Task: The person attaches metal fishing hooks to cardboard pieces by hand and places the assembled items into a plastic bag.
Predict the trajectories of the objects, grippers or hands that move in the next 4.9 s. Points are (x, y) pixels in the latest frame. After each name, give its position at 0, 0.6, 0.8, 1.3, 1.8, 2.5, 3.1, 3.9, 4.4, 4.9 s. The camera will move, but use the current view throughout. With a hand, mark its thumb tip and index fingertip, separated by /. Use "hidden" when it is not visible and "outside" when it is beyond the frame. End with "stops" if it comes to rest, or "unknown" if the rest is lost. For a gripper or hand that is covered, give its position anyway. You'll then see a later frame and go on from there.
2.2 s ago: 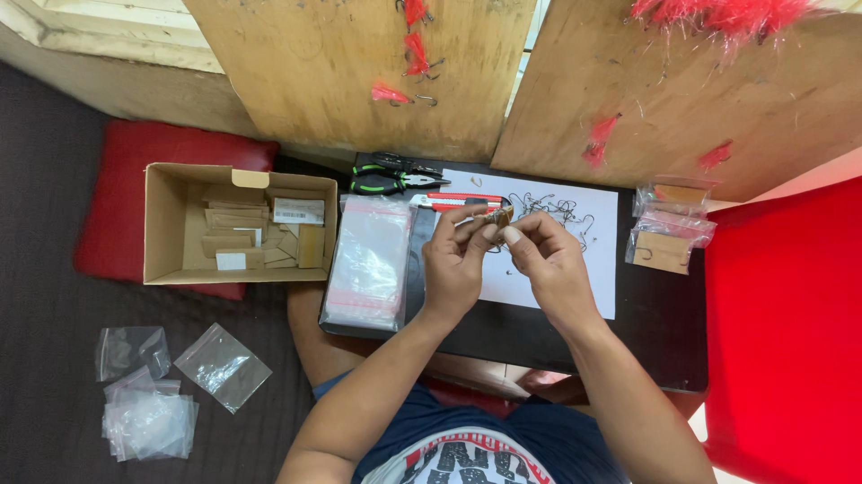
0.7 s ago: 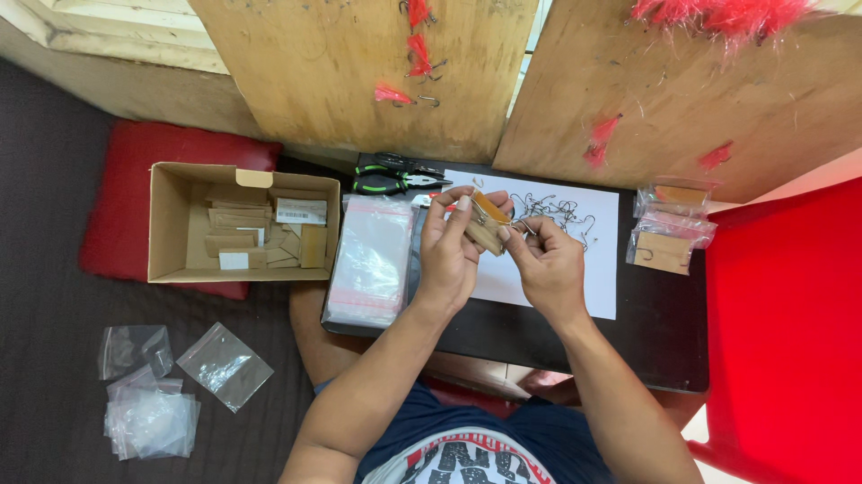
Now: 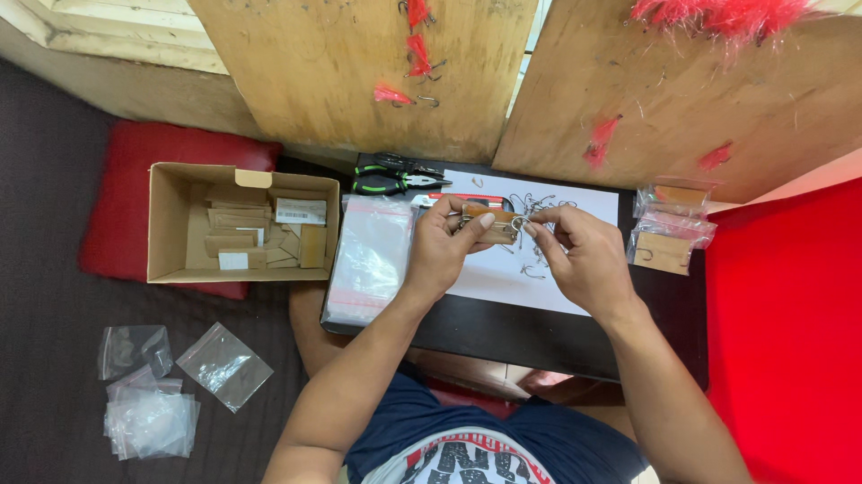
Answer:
cardboard card with fishing hooks: (490, 225) (492, 224) (495, 228) (500, 239) (511, 256) (504, 251) (495, 242) (500, 246) (509, 260) (514, 262)
left hand: (492, 216)/(484, 208) (492, 213)/(482, 207) (490, 216)/(482, 208) (490, 228)/(486, 217) (518, 268)/(528, 246) (513, 251)/(517, 242) (504, 235)/(504, 232) (502, 236)/(505, 233) (517, 243)/(514, 237) (515, 245)/(515, 234)
right hand: (532, 226)/(531, 216) (535, 236)/(531, 236) (537, 233)/(535, 232) (541, 232)/(538, 234) (540, 241)/(536, 246) (537, 233)/(536, 240) (535, 231)/(532, 237) (532, 223)/(528, 232) (541, 223)/(527, 226) (537, 217)/(529, 222)

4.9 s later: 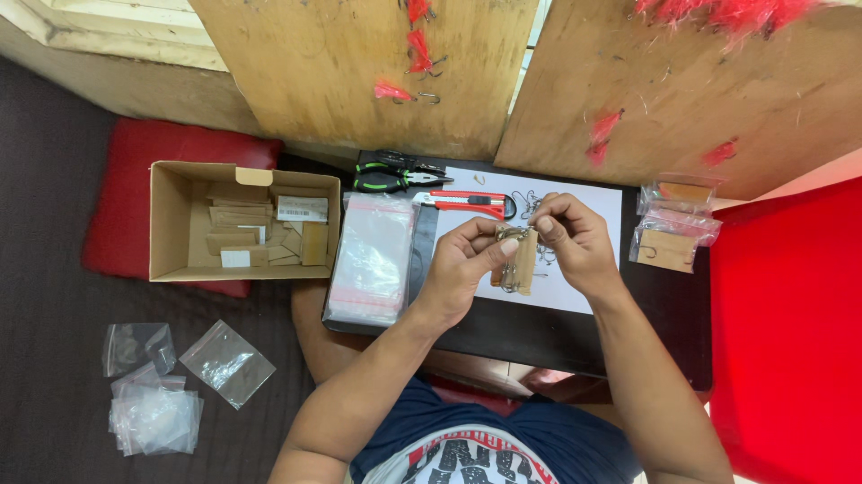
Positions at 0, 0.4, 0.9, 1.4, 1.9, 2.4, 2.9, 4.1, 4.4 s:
cardboard card with fishing hooks: (516, 261) (509, 248) (494, 237) (491, 226) (509, 225) (514, 234) (512, 242) (518, 244) (519, 248)
left hand: (517, 243)/(516, 233) (505, 233)/(498, 219) (492, 217)/(479, 214) (484, 210)/(471, 214) (496, 224)/(473, 184) (499, 236)/(485, 219) (513, 249)/(512, 218) (502, 246)/(500, 238) (507, 244)/(509, 229)
right hand: (539, 215)/(530, 220) (523, 226)/(515, 231) (499, 259)/(492, 268) (500, 259)/(492, 261) (527, 242)/(525, 250) (538, 234)/(536, 244) (536, 239)/(537, 247) (544, 244)/(542, 252) (546, 247)/(544, 256)

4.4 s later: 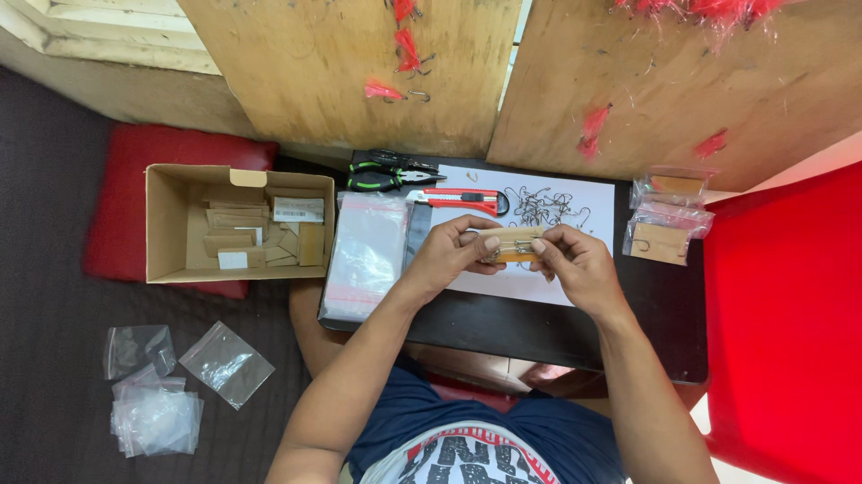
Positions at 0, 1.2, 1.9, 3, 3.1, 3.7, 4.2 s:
cardboard card with fishing hooks: (510, 245) (527, 254) (558, 257) (581, 271) stops
left hand: (499, 240)/(501, 225) (540, 269)/(536, 241) (546, 260)/(543, 249) (601, 356)/(593, 284) (600, 355)/(593, 284) (596, 375)/(590, 289) (596, 375)/(588, 291)
right hand: (538, 243)/(536, 252) (555, 258)/(552, 258) (584, 260)/(580, 257) (614, 275)/(609, 272) (615, 276)/(612, 273) (593, 300)/(590, 274) (590, 299)/(585, 274)

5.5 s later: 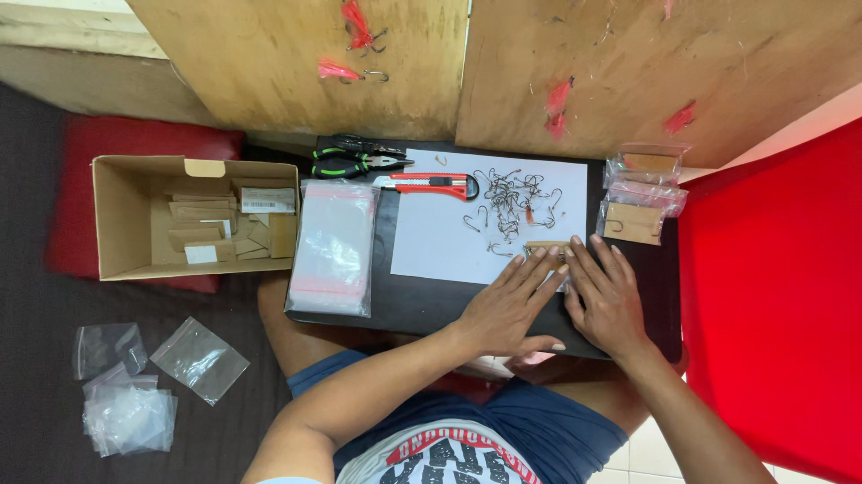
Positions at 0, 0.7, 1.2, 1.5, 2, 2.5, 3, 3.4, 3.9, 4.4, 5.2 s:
clear zip plastic bag: hidden hidden hidden hidden hidden hidden hidden hidden (343, 245) (344, 243) (370, 123)
left hand: (561, 348)/(566, 268) (396, 213)/(340, 161) (365, 226)/(322, 187) (360, 225)/(319, 192) (362, 225)/(320, 193) (344, 213)/(312, 177) (335, 189)/(332, 184) (333, 191)/(333, 186) (333, 195)/(331, 195) (334, 193)/(330, 193) (338, 183)/(337, 186)
right hand: (566, 282)/(564, 251) (432, 196)/(419, 186) (356, 170)/(352, 167) (354, 184)/(360, 183) (354, 194)/(356, 186) (350, 185)/(354, 185) (353, 182)/(353, 177) (352, 181)/(357, 184) (360, 194)/(362, 191) (358, 182)/(360, 182) (414, 92)/(420, 101)

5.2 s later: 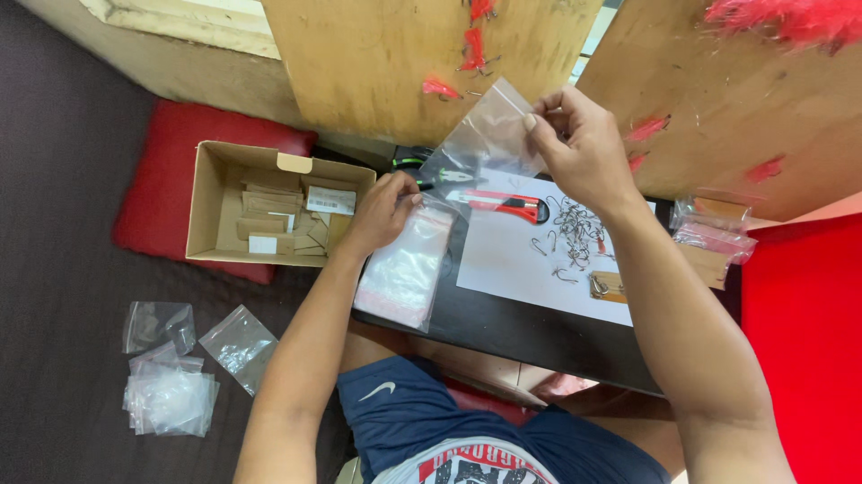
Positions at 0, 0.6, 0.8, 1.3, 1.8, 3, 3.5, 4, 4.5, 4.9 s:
clear zip plastic bag: (481, 142) (535, 200) (562, 210) (538, 268) (572, 287) (587, 255) (580, 292) (578, 301) (572, 296) (571, 292)
left hand: (418, 194)/(414, 196) (520, 242)/(521, 236) (538, 246)/(536, 244) (535, 235)/(537, 237) (576, 263)/(574, 264) (576, 274)/(570, 277) (583, 294)/(579, 299) (581, 293)/(578, 301) (576, 293)/(572, 304) (575, 280)/(570, 293)
right hand: (530, 119)/(535, 128) (581, 187)/(580, 179) (621, 200)/(619, 181) (552, 305)/(551, 303) (604, 272)/(598, 266) (562, 284)/(574, 283) (580, 293)/(576, 309) (583, 286)/(576, 308) (576, 279)/(571, 298) (574, 264)/(572, 288)

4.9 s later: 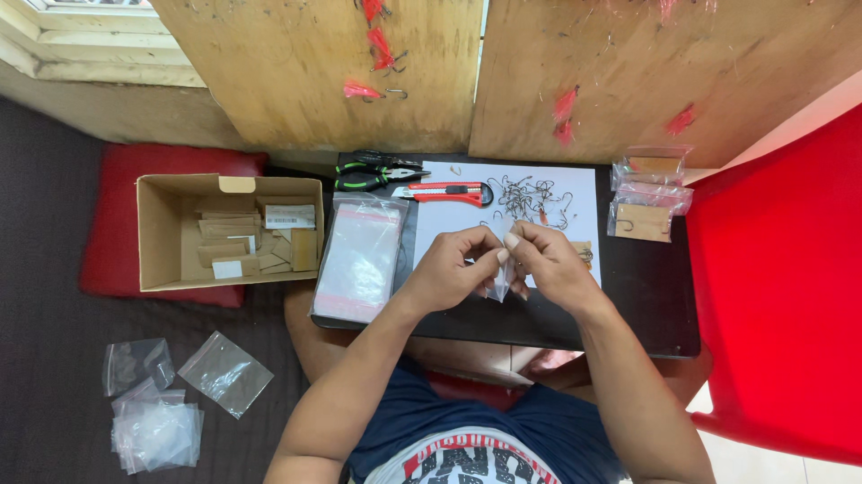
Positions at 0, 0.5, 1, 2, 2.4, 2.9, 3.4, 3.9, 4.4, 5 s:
clear zip plastic bag: (504, 266) (495, 266) (501, 247) (480, 217) (475, 242) (477, 251) (490, 235) (499, 229) (480, 230) (475, 196)
left hand: (503, 254)/(500, 267) (496, 245)/(498, 258) (474, 239)/(464, 252) (523, 268)/(505, 284) (426, 210)/(394, 165) (436, 206)/(446, 213) (444, 210)/(449, 211) (448, 212)/(453, 211) (449, 220)/(454, 214) (429, 224)/(444, 193)
right hand: (505, 239)/(508, 263) (508, 244)/(513, 266) (531, 241)/(544, 245) (541, 243)/(487, 186) (571, 287)/(487, 216) (559, 316)/(481, 228) (538, 293)/(515, 203) (542, 249)/(540, 229) (528, 232)/(521, 224) (476, 290)/(487, 220)

